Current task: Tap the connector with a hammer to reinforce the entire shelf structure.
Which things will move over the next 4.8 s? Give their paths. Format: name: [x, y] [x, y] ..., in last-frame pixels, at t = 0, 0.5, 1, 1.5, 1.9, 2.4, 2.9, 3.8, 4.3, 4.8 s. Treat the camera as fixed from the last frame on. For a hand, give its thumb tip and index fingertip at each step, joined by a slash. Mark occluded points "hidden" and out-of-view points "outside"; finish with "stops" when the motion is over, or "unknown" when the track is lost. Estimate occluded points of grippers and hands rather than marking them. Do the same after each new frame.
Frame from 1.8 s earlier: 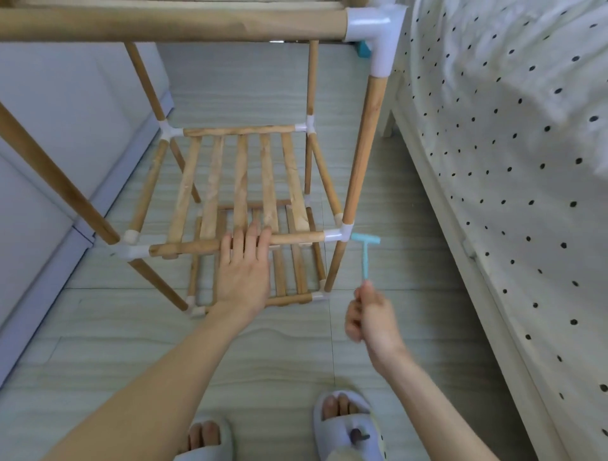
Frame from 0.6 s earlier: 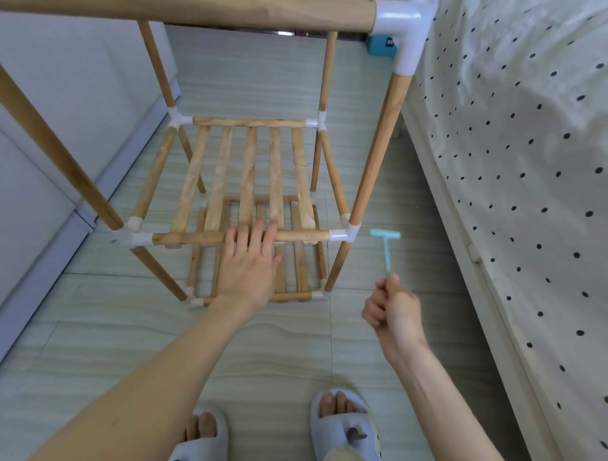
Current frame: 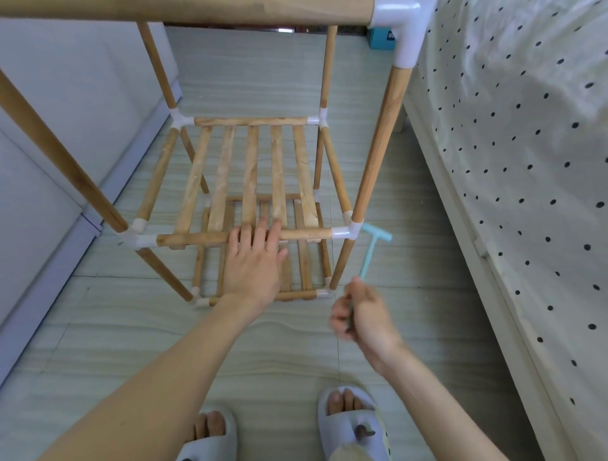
small light blue hammer: [369, 256] [501, 240] [386, 255] [345, 260] [492, 290] [356, 260] [350, 243] [338, 212] [478, 246] [426, 269]
left hand: [282, 246]/[275, 217] [278, 232]/[282, 224] [280, 233]/[284, 226] [282, 233]/[287, 225] [283, 232]/[287, 224] [278, 232]/[285, 220] [252, 249]/[264, 228] [258, 250]/[260, 232] [299, 235]/[293, 234] [291, 236]/[298, 220]
right hand: [375, 275]/[370, 288] [448, 258]/[439, 265] [395, 283]/[392, 298] [350, 289]/[348, 312] [442, 287]/[428, 296] [368, 297]/[361, 314] [354, 276]/[354, 295] [343, 227]/[331, 248] [469, 276]/[445, 283] [427, 295]/[411, 310]

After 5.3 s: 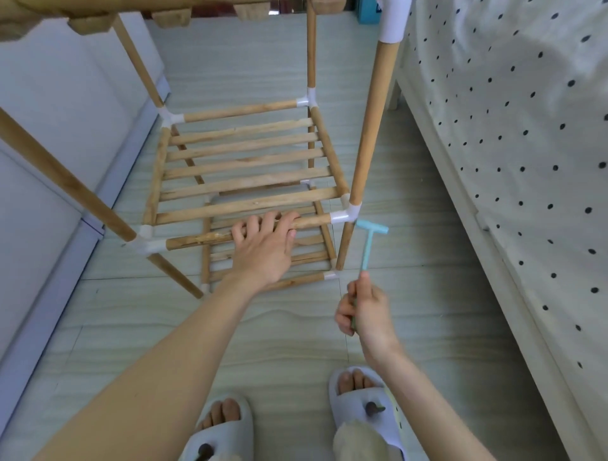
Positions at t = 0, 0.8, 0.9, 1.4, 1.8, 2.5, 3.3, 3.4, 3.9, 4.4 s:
small light blue hammer: [367, 250] [427, 231] [424, 236] [425, 184] [484, 157] [401, 232] [405, 242] [476, 247] [371, 232] [361, 222]
wooden slatted shelf rack with white connectors: [247, 163] [245, 163] [245, 163] [244, 165] [243, 164] [243, 163] [242, 162] [241, 162] [241, 162] [235, 160]
left hand: [290, 224]/[296, 210] [289, 227]/[293, 210] [290, 228]/[293, 210] [289, 228]/[293, 212] [288, 226]/[292, 210] [288, 228]/[292, 212] [287, 230]/[289, 210] [287, 229]/[289, 210] [284, 234]/[289, 205] [99, 247]/[71, 216]
right hand: [389, 268]/[374, 286] [423, 256]/[406, 271] [413, 249]/[399, 267] [447, 201]/[425, 227] [451, 207]/[431, 232] [412, 265]/[409, 290] [428, 273]/[417, 300] [449, 271]/[432, 289] [373, 248]/[362, 268] [328, 212]/[309, 204]

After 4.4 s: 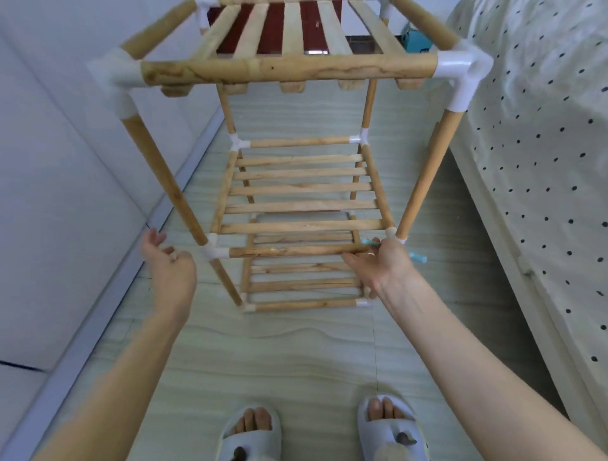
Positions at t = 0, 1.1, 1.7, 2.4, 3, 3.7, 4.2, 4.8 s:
small light blue hammer: [409, 255] [464, 274] [425, 273] [421, 275] [430, 305] [382, 277] [432, 286] [405, 286]
left hand: [182, 252]/[164, 224] [343, 259]/[334, 254] [331, 264]/[336, 232] [332, 261]/[335, 230] [330, 261]/[335, 229] [324, 264]/[330, 227] stops
right hand: [377, 242]/[360, 233] [457, 299]/[443, 311] [432, 300]/[425, 314] [429, 297]/[421, 311] [427, 336]/[423, 362] [393, 296]/[403, 311] [440, 316]/[430, 345] [398, 302]/[389, 317]

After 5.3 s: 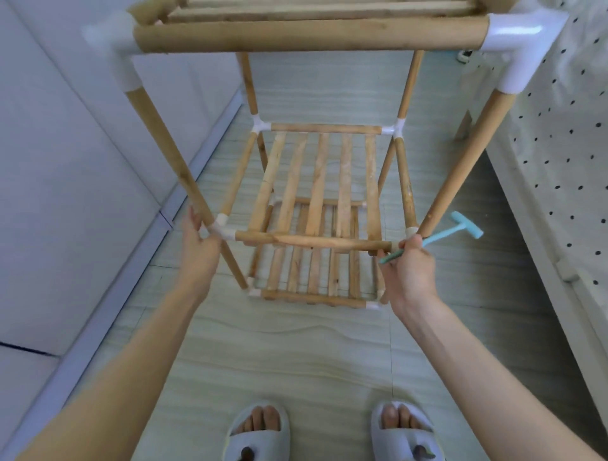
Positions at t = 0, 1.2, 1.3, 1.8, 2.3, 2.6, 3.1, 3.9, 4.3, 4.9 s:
small light blue hammer: [437, 237] [484, 277] [448, 275] [437, 275] [460, 263] [521, 293] [539, 306] [428, 260] [461, 246] [316, 245]
left hand: [219, 228]/[204, 203] [362, 261]/[359, 223] [361, 261]/[358, 223] [359, 261]/[358, 223] [358, 261]/[357, 223] [357, 261]/[356, 223] [357, 261]/[354, 222] [348, 261]/[350, 220] [342, 264]/[351, 218] [205, 253]/[188, 229]
right hand: [413, 237]/[399, 241] [466, 306]/[458, 317] [453, 304]/[446, 318] [445, 302]/[441, 312] [460, 291]/[453, 300] [484, 305]/[476, 308] [486, 303]/[475, 312] [437, 295]/[435, 309] [437, 280]/[439, 293] [336, 265]/[338, 272]

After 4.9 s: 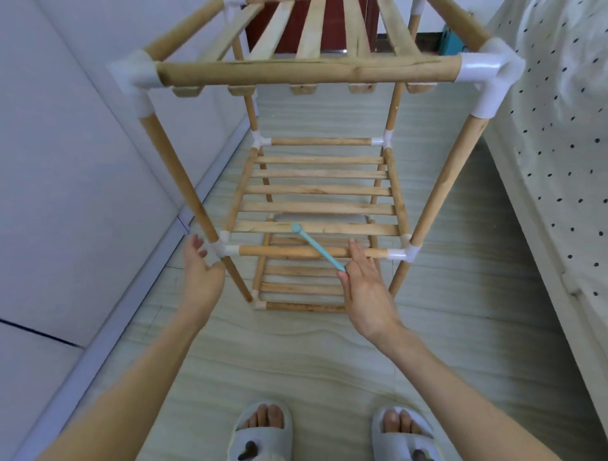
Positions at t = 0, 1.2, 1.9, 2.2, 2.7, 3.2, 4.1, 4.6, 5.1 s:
small light blue hammer: [321, 250] [506, 291] [446, 307] [495, 311] [455, 320] [441, 326] [418, 260] [429, 309] [403, 322]
wooden slatted shelf rack with white connectors: [318, 189] [341, 184] [344, 182] [344, 186] [345, 187] [344, 186] [352, 188] [351, 190] [335, 193]
left hand: [218, 255]/[203, 233] [331, 269]/[354, 227] [338, 261]/[372, 222] [345, 261]/[376, 223] [346, 265]/[376, 226] [338, 266]/[366, 231] [337, 247]/[340, 234] [354, 245]/[337, 242] [342, 249]/[353, 238]
right hand: [339, 270]/[341, 276] [469, 306]/[456, 316] [440, 326]/[426, 338] [461, 323]/[449, 322] [432, 337]/[426, 330] [420, 338]/[412, 329] [411, 269]/[408, 272] [436, 328]/[427, 338] [408, 337]/[402, 341]

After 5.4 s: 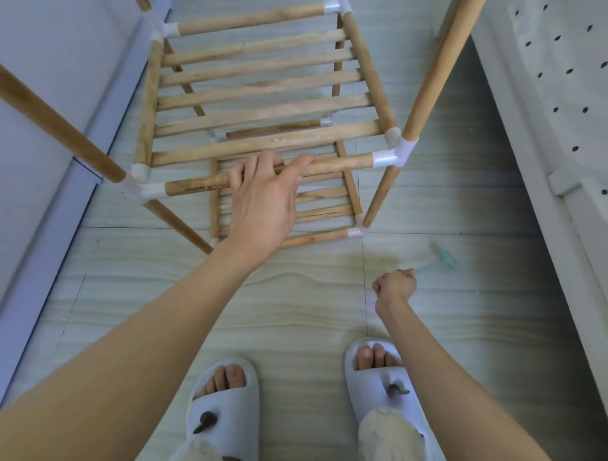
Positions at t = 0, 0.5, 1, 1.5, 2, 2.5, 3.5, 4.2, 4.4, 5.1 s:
small light blue hammer: [430, 264] [433, 247] [375, 248] [339, 238] [329, 240] [397, 251] [433, 287] [348, 269] [335, 272] [387, 275]
wooden slatted shelf rack with white connectors: [263, 88] [264, 90] [262, 90] [248, 87] [246, 81] [270, 91] [277, 98] [289, 101] stops
left hand: [288, 176]/[304, 157] [286, 176]/[304, 158] [295, 168]/[312, 143] [226, 225]/[243, 216] [185, 206]/[201, 197] [352, 187]/[344, 165] [278, 186]/[281, 160] [183, 247]/[184, 223] [204, 216]/[202, 179] [364, 212]/[348, 196]
right hand: [394, 276]/[386, 268] [398, 266]/[390, 261] [364, 266]/[356, 274] [340, 251]/[327, 264] [333, 252]/[323, 267] [398, 265]/[384, 276] [394, 292]/[386, 292] [352, 285]/[345, 299] [341, 286]/[332, 302] [390, 289]/[379, 303]

